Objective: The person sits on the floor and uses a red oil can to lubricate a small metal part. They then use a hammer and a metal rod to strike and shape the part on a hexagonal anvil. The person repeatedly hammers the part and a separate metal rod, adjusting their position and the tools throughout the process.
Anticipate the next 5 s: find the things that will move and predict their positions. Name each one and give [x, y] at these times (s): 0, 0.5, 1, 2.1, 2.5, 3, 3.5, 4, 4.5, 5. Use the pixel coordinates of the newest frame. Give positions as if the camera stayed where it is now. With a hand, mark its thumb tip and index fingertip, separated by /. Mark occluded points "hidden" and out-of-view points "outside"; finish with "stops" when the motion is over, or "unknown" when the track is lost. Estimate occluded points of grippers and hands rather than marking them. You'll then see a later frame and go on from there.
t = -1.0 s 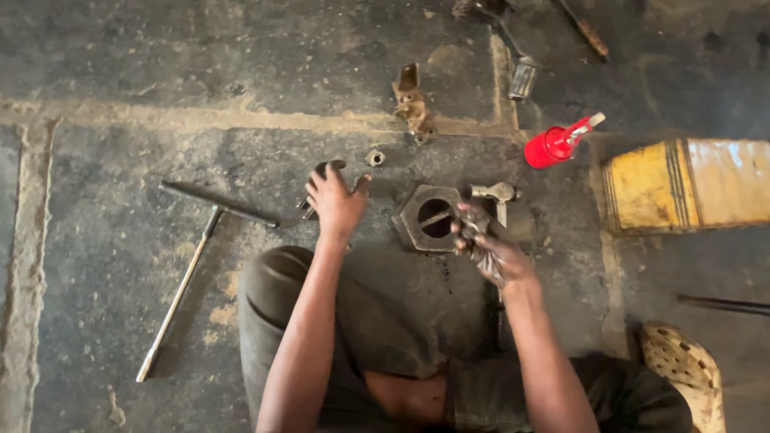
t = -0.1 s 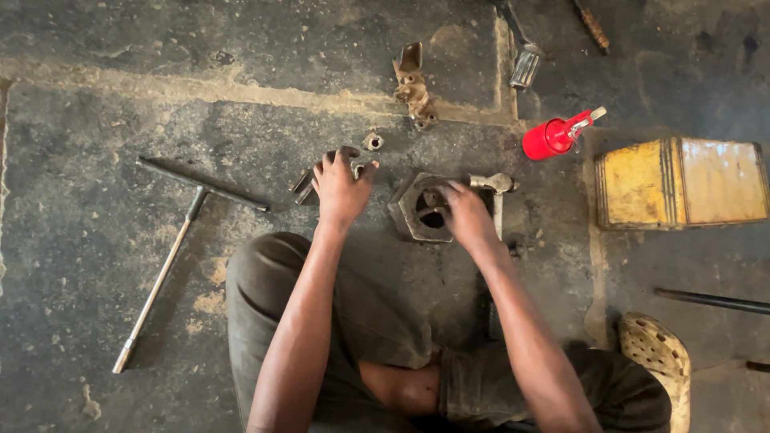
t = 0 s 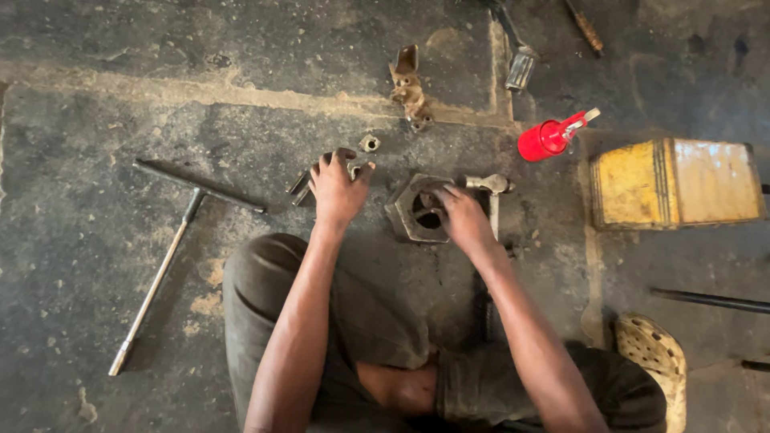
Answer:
ball-peen hammer: [494, 221] [494, 221] [505, 245] [570, 284] [557, 316] [544, 319] [544, 324] [574, 263] [506, 247] [613, 278]
small metal part with pin: [430, 201] [436, 195] hidden [444, 207] stops
left hand: [371, 169]/[351, 154] [382, 177]/[364, 155] [427, 210]/[448, 197] [429, 225]/[451, 210] [425, 217]/[441, 205] [435, 230]/[434, 204] [430, 237]/[431, 218] [412, 232]/[387, 179] [418, 239]/[399, 182] [417, 239]/[397, 183]
right hand: [445, 209]/[433, 184] [478, 247]/[496, 241] [485, 248]/[479, 245] [510, 303]/[514, 287] [500, 343]/[502, 326] [493, 334]/[493, 321] [488, 338]/[490, 325] [524, 282]/[529, 278] [495, 281]/[500, 275] [547, 282]/[549, 291]

